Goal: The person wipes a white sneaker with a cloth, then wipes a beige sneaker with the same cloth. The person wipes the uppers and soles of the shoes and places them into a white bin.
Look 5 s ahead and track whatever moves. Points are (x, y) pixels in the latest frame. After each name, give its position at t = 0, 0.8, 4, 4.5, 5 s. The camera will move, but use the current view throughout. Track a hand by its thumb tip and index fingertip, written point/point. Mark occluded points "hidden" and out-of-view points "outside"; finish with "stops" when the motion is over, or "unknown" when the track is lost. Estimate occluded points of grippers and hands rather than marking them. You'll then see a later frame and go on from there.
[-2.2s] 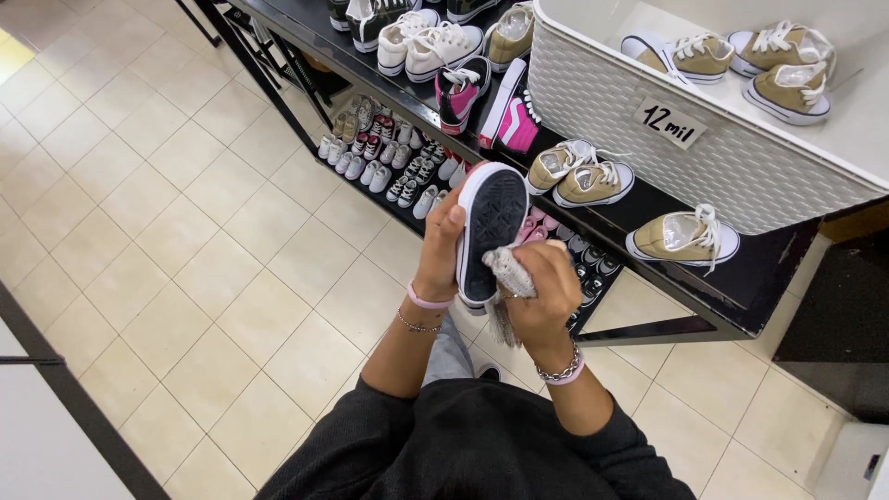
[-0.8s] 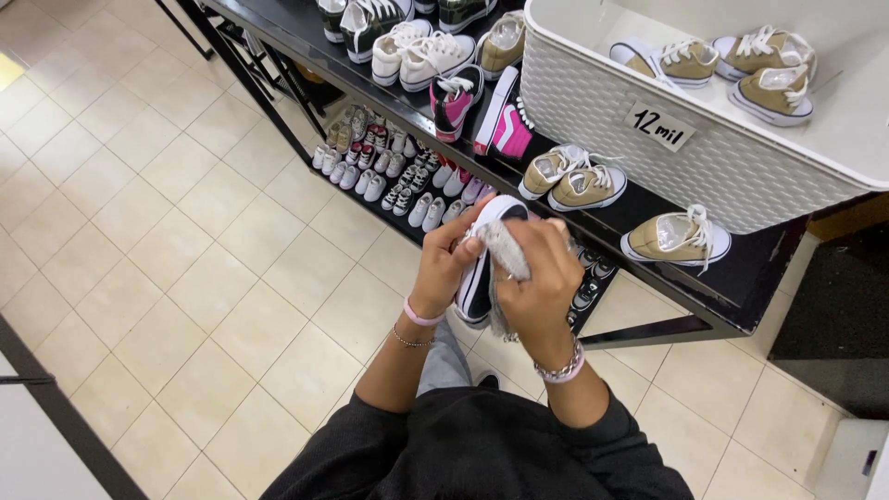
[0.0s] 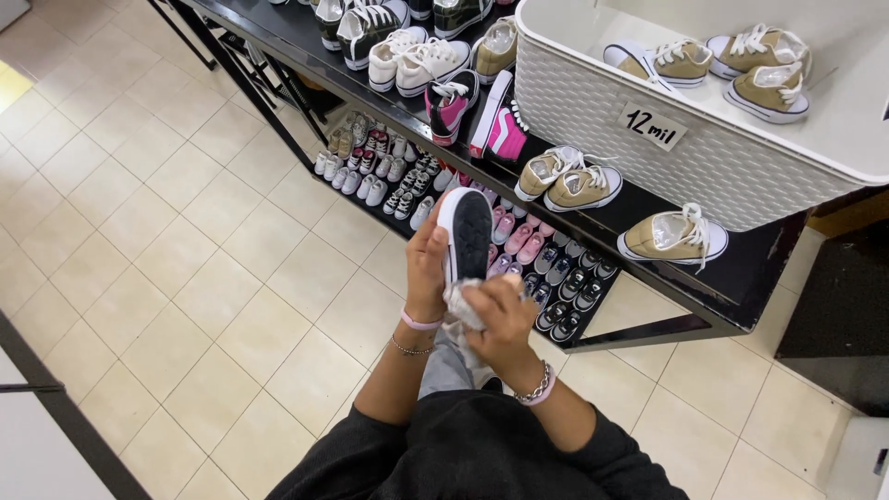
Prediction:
grey-white cloth: (465, 312) (495, 361) (697, 348) (624, 370) (582, 448)
white sneaker with dark sole: (467, 243) (453, 290) outside stops
beige sneaker with white laces: (768, 93) (768, 93) outside (654, 224) (688, 391)
left hand: (448, 229)/(456, 195) (431, 263)/(464, 268) outside (623, 177)/(700, 205) (625, 409)/(668, 286)
right hand: (457, 306)/(460, 290) (488, 309)/(468, 294) (706, 354)/(724, 352) (675, 372)/(713, 383) (654, 456)/(713, 447)

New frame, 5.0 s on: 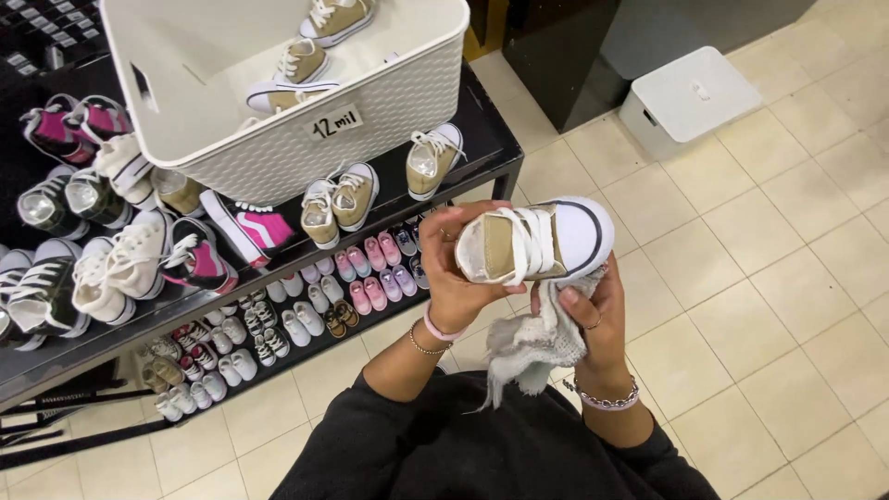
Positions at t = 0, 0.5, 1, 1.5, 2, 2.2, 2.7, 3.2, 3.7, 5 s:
grey-white cloth: (539, 337) (597, 283) (560, 266) (523, 251) (503, 237) (477, 241) (449, 244) (436, 266) (441, 281) (470, 271)
beige sneaker with white laces: (532, 243) (542, 233) (507, 233) (484, 240) (450, 250) (426, 249) (395, 256) (368, 299) (384, 321) (403, 306)
left hand: (524, 293)/(456, 209) (553, 263)/(518, 224) (510, 264)/(493, 244) (487, 280)/(484, 259) (448, 286)/(428, 262) (434, 277)/(400, 260) (407, 282)/(367, 269) (369, 301)/(390, 305) (385, 321)/(421, 323) (396, 319)/(377, 291)
right hand: (564, 292)/(576, 248) (623, 260)/(663, 211) (564, 241)/(555, 232) (521, 240)/(514, 231) (499, 233)/(489, 206) (464, 235)/(461, 214) (432, 245)/(446, 216) (410, 252)/(406, 258) (371, 267)/(345, 289) (448, 262)/(438, 260)

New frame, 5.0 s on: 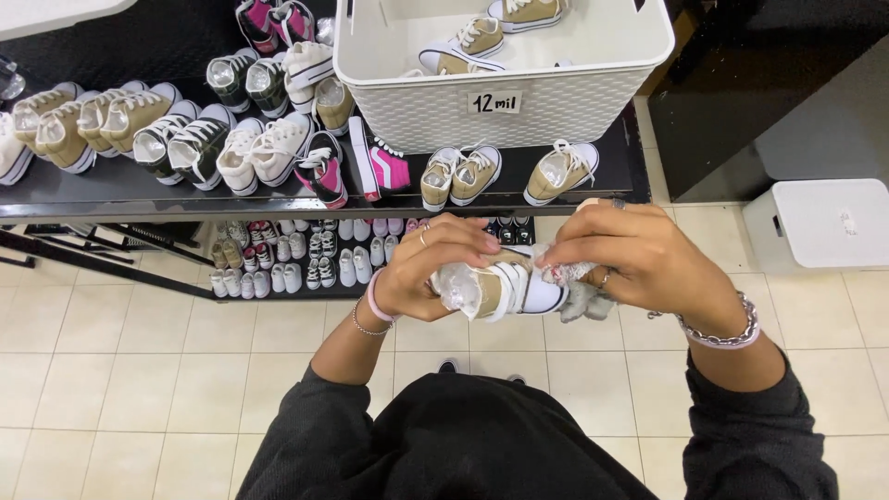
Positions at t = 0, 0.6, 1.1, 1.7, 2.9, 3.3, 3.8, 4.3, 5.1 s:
grey-white cloth: (576, 285) (534, 247) (486, 268) (488, 240) (517, 265) (527, 254) (520, 263) (506, 264) (531, 284)
beige sneaker with white laces: (500, 287) (475, 227) (453, 210) (451, 197) (482, 165) (484, 169) (478, 182) (472, 177) (478, 187)
left hand: (487, 296)/(484, 262) (496, 250)/(440, 230) (461, 239)/(410, 226) (465, 222)/(413, 215) (453, 182)/(487, 144) (483, 202)/(457, 155) (500, 227)/(445, 177) (473, 211)/(459, 175) (467, 214)/(475, 185)
right hand: (559, 267)/(550, 261) (534, 225)/(541, 207) (486, 246)/(483, 244) (500, 209)/(488, 209) (520, 230)/(529, 217) (524, 223)/(532, 223) (523, 230)/(533, 227) (506, 231)/(515, 227) (544, 244)/(538, 237)

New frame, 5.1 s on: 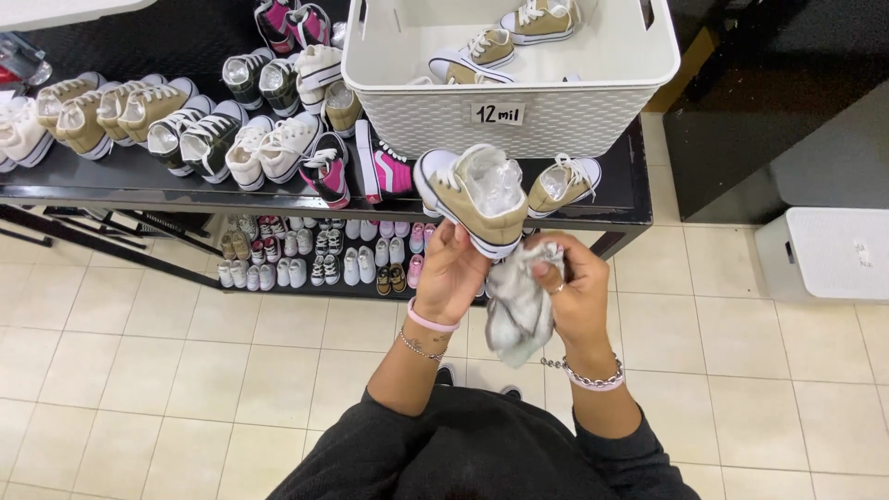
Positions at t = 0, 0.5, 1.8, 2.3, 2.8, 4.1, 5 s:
grey-white cloth: (520, 299) (502, 321) (490, 211) (525, 212) (554, 212) (458, 265) (448, 290)
beige sneaker with white laces: (475, 199) (420, 249) (265, 95) stops
beige sneaker with white laces: (486, 49) (486, 49) (486, 49) (477, 74) (524, 10) (473, 207) (470, 220)
left hand: (463, 225)/(473, 196) (389, 248)/(438, 221) (335, 53)/(338, 31) (483, 76)/(477, 48) outside (457, 201)/(462, 159) (454, 225)/(460, 182)
right hand: (533, 259)/(529, 252) (495, 274)/(489, 268) (493, 214)/(478, 213) unknown

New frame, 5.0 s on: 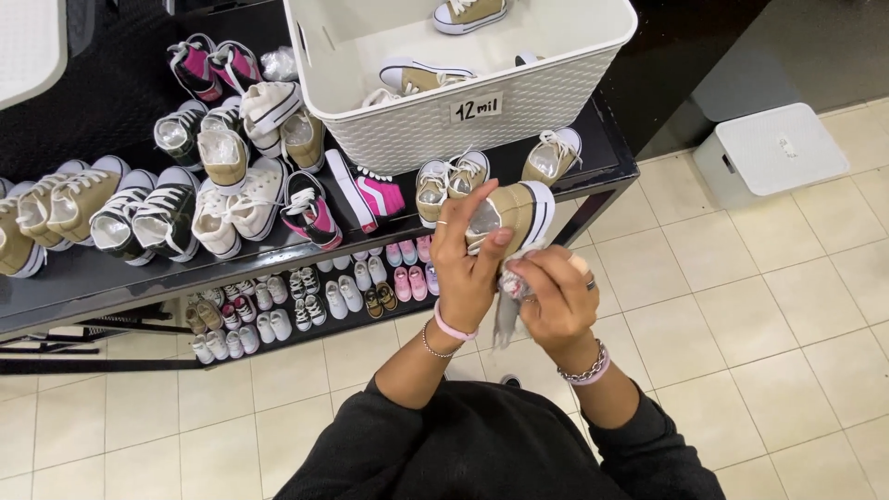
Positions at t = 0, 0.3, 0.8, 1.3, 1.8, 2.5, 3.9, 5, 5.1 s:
grey-white cloth: (510, 296) (538, 253) (540, 275) (555, 296) (518, 315) (483, 313) (478, 286) (466, 307) (463, 316)
beige sneaker with white laces: (510, 219) (492, 236) (486, 259) (480, 274) (471, 251) (447, 232) (428, 258) (418, 274) (423, 274)
left hand: (507, 230)/(492, 185) (508, 257)/(490, 202) (505, 284)/(490, 242) (493, 315)/(481, 276) (483, 307)/(436, 234) (442, 265)/(423, 194) (448, 302)/(394, 210) (437, 311)/(385, 228) (440, 309)/(377, 227)
right hand: (540, 266)/(513, 262) (552, 222)/(535, 219) (523, 231)/(521, 225) (595, 243)/(586, 235) (533, 282)/(546, 248) (472, 307)/(469, 309) (451, 240)/(481, 241) (454, 254)/(471, 248) (458, 262)/(473, 250)

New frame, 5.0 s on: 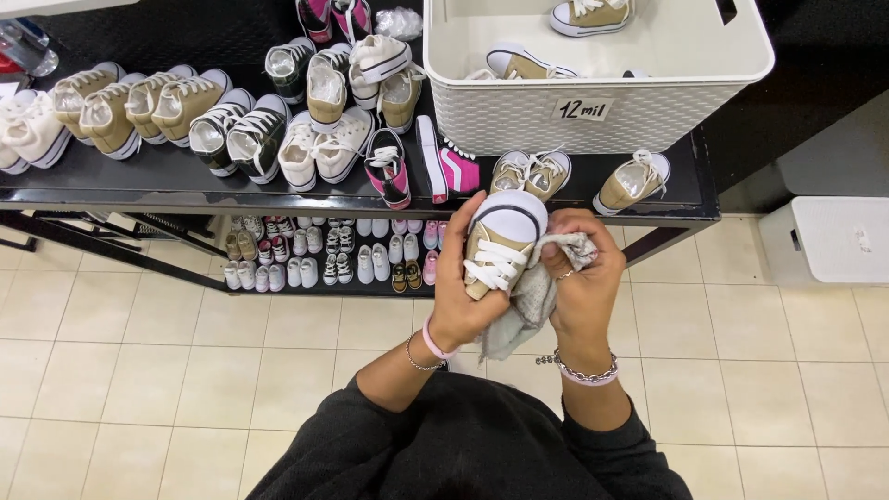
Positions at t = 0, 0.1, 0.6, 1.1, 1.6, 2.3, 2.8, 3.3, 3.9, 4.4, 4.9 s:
grey-white cloth: (535, 292) (532, 299) (556, 281) (574, 276) (574, 269) (553, 277) (561, 262) (533, 264) (540, 261) (523, 270) (569, 270)
beige sneaker with white laces: (501, 246) (506, 247) (514, 243) (513, 254) (499, 251) (499, 256) (487, 235) (486, 218) (485, 233) (488, 230) (502, 249)
left hand: (502, 289)/(479, 195) (505, 288)/(472, 192) (518, 278)/(488, 209) (518, 289)/(488, 217) (502, 268)/(493, 222) (494, 256)/(517, 211) (495, 260)/(475, 213) (461, 225)/(437, 197) (491, 259)/(443, 214) (462, 236)/(449, 208) (497, 267)/(454, 225)
right hand: (540, 237)/(554, 237) (546, 244)/(558, 239) (586, 244)/(604, 239) (574, 242)/(596, 239) (545, 234)/(555, 240) (536, 246)/(524, 245) (538, 225)/(542, 217) (532, 217)/(553, 216) (531, 206)/(552, 208) (520, 241)/(543, 244) (552, 242)/(574, 249)

